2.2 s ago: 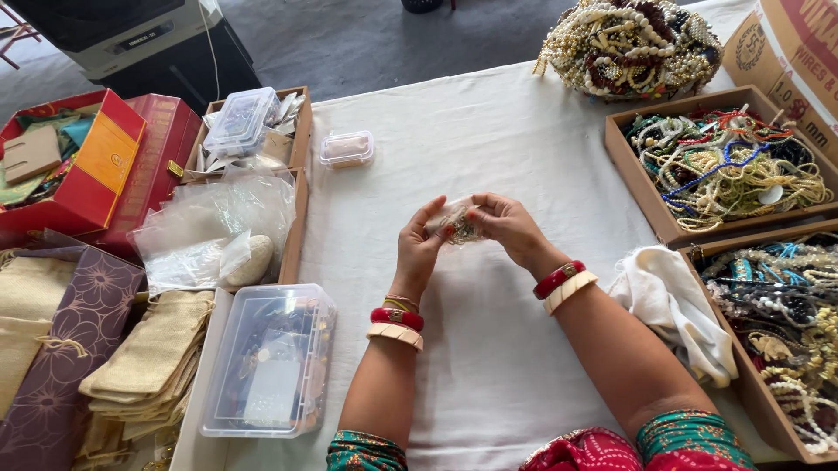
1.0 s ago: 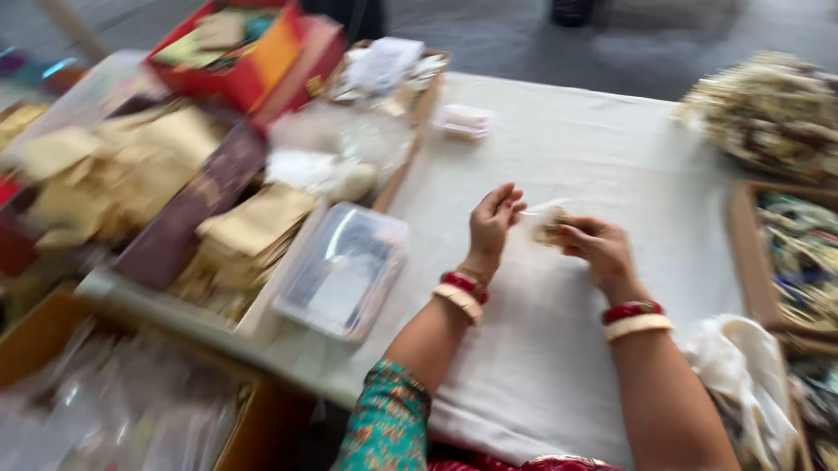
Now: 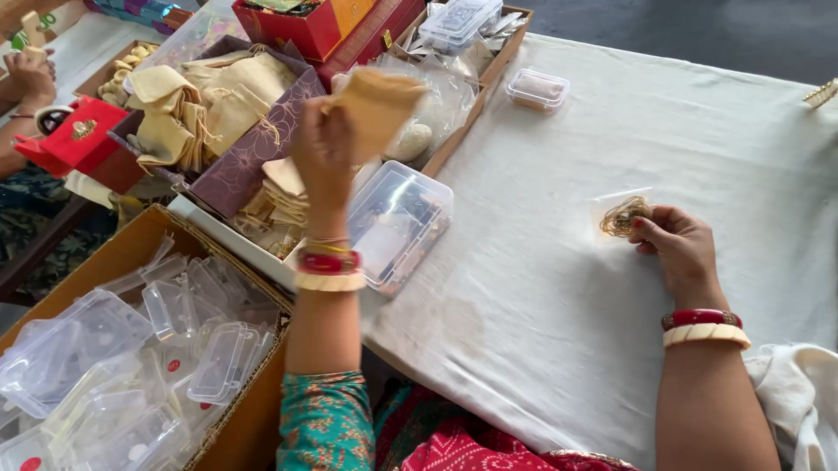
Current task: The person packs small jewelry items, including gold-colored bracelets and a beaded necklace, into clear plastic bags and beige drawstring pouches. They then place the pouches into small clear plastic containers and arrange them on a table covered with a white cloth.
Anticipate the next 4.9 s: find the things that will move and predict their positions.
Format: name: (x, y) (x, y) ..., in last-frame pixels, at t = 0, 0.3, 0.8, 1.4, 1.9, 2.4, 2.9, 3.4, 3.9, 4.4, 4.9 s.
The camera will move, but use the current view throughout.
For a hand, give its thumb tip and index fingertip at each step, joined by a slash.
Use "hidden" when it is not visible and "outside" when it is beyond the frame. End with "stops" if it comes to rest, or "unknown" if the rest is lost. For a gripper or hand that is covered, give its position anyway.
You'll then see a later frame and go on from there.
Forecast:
small clear bag with gold jewelry: (622, 216) (649, 203) (636, 216) (633, 203) (630, 214) (644, 250) (637, 232) (643, 222) (635, 225) (624, 207) hidden
beige drawstring pouch: (376, 111) (541, 193) (546, 231) (562, 231) (563, 233) (577, 262) (578, 235) (580, 232) (589, 233) (597, 236) (594, 220)
left hand: (351, 112)/(350, 114) (528, 161)/(530, 155) (571, 211)/(582, 212) (579, 202)/(584, 201) (582, 199)/(582, 200) (603, 220)/(599, 221) (608, 226)/(607, 203) (605, 251)/(599, 209) (640, 247)/(637, 191) (639, 236)/(636, 206) (641, 230)/(631, 183)
right hand: (635, 217)/(637, 212) (666, 209)/(668, 204) (653, 211)/(667, 199) (652, 203)/(674, 192) (642, 209)/(660, 189) (648, 248)/(641, 235) (641, 233)/(639, 222) (647, 224)/(655, 215) (640, 228)/(649, 220) (627, 221)/(635, 215) (640, 204)/(644, 198)

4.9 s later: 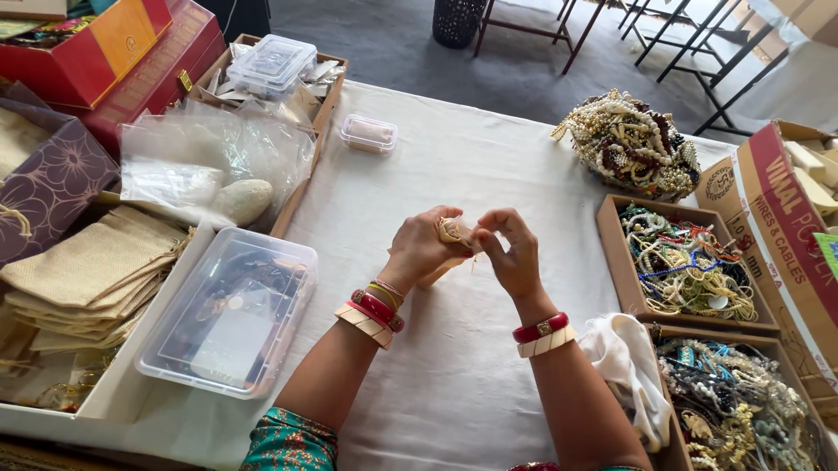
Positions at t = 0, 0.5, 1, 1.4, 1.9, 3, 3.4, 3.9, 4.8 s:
beige drawstring pouch: (446, 251) (447, 253) (449, 264) (450, 256) (451, 251) (447, 246) (458, 240) stops
left hand: (479, 252)/(460, 213) (474, 249)/(458, 200) (473, 249)/(474, 232) (473, 243)/(473, 236) (461, 215)/(463, 218) (425, 196)/(438, 209) (436, 211)/(433, 192) (471, 243)/(459, 229) (450, 246)/(462, 211)
right hand: (474, 230)/(477, 225) (461, 236)/(460, 230) (471, 230)/(479, 212) (476, 227)/(480, 215) (474, 227)/(483, 208) (498, 223)/(493, 215) (511, 218)/(510, 214) (485, 227)/(477, 219) (464, 249)/(465, 217)

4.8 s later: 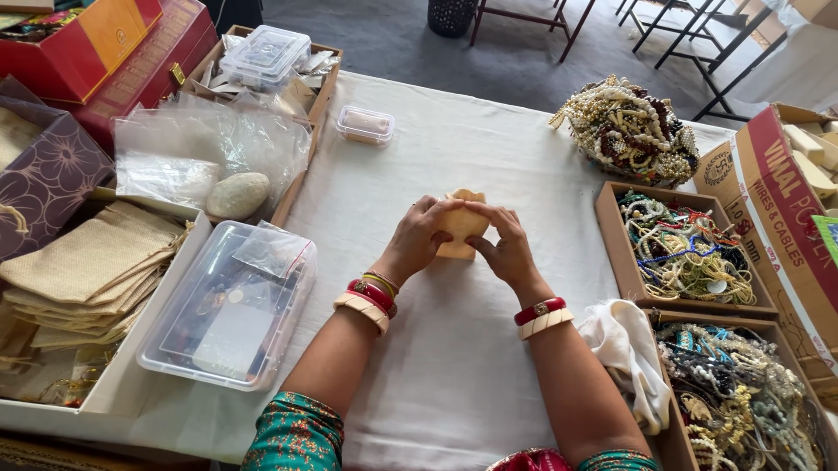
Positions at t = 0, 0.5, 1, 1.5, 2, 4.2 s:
small empty clear zip bag: (271, 250) (271, 250) (271, 250) (271, 250) (287, 265) hidden
left hand: (451, 237)/(462, 201) (452, 231)/(445, 220) (470, 243)/(469, 207) (441, 229)/(437, 189) (261, 261)/(249, 253) outside
right hand: (465, 239)/(465, 207) (463, 235)/(462, 214) (473, 225)/(478, 203) (470, 224)/(476, 212) (458, 236)/(461, 223) unknown

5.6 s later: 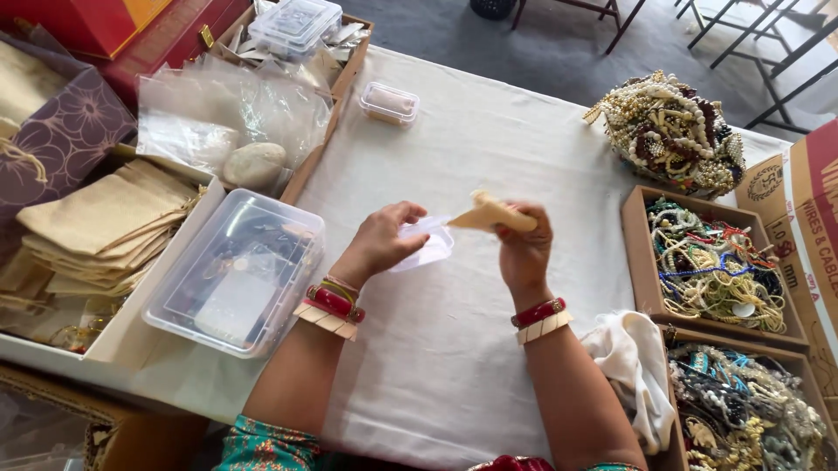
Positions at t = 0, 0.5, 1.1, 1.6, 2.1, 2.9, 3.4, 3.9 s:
beige drawstring pouch: (491, 216) (438, 250) (437, 252) (442, 257) (440, 266) (441, 270) (454, 264) (452, 262)
small clear hinged plastic container: (422, 245) (427, 253) (432, 243) (443, 247) (446, 249) (444, 263) (453, 258) (449, 257)
left hand: (426, 242)/(423, 213) (423, 204)/(417, 206) (418, 197)/(420, 205) (436, 207)/(435, 211) (436, 208)/(435, 213) (436, 245)/(433, 235) (447, 280)/(434, 248) (446, 280)/(438, 250)
right hand: (502, 221)/(518, 208) (441, 254)/(444, 235) (447, 248)/(456, 236) (452, 238)/(447, 234) (438, 251)/(439, 240) (452, 257)/(447, 251) (487, 244)/(487, 243) (483, 285)/(480, 279)

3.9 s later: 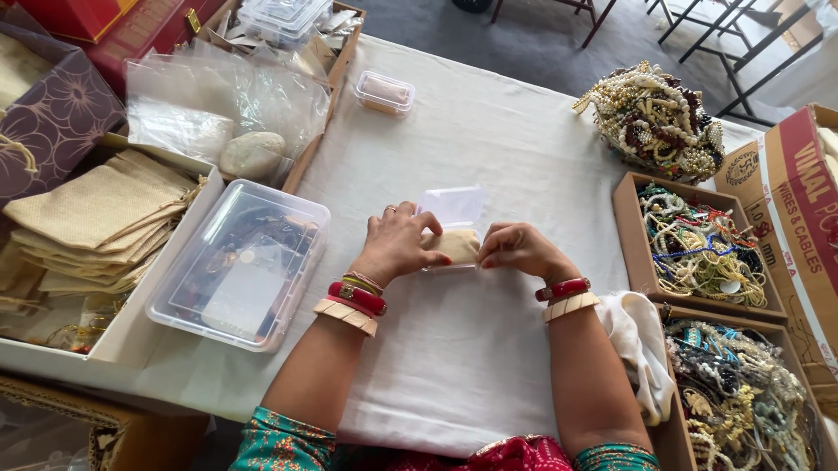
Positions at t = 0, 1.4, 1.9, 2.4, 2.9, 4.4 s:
small clear hinged plastic container: (449, 241) (453, 243) (453, 243) (454, 246) (451, 249) (412, 110)
left hand: (448, 264)/(437, 235) (442, 261)/(440, 239) (439, 258)/(438, 238) (441, 229)/(435, 206) (440, 260)/(436, 249) (406, 193)/(399, 200)
right hand: (483, 268)/(480, 262) (462, 254)/(476, 250) (462, 256)/(462, 253) (485, 214)/(499, 208) (473, 270)/(472, 262) (415, 144)/(426, 127)

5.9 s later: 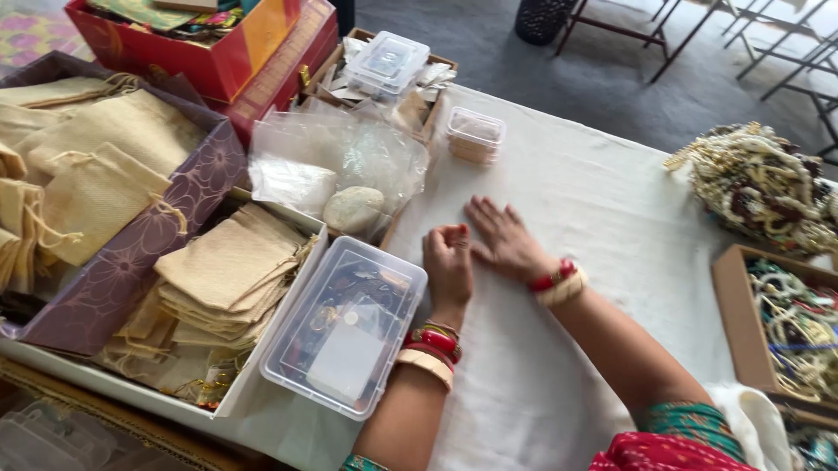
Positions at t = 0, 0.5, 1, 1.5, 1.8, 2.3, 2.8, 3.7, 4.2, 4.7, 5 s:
small clear hinged plastic container: hidden hidden hidden hidden outside (429, 361) (499, 323) (494, 330) stops
white beaded necklace: hidden hidden hidden hidden hidden hidden hidden (806, 275) outside (747, 309) (737, 298)
left hand: (475, 231)/(465, 236) (488, 239)/(479, 245) (513, 346)/(506, 344) outside outside (448, 395)/(458, 347) (559, 380)/(555, 318) (579, 276)/(582, 269) (608, 279)/(610, 275) (684, 312)/(689, 300) (634, 274)/(630, 294)
right hand: (474, 241)/(478, 200) outside outside/(526, 406) (597, 373)/(568, 363) (576, 369)/(561, 363) (639, 407)/(596, 376) (723, 414)/(688, 352) (821, 278)/(798, 261) outside outside/(837, 233) outside

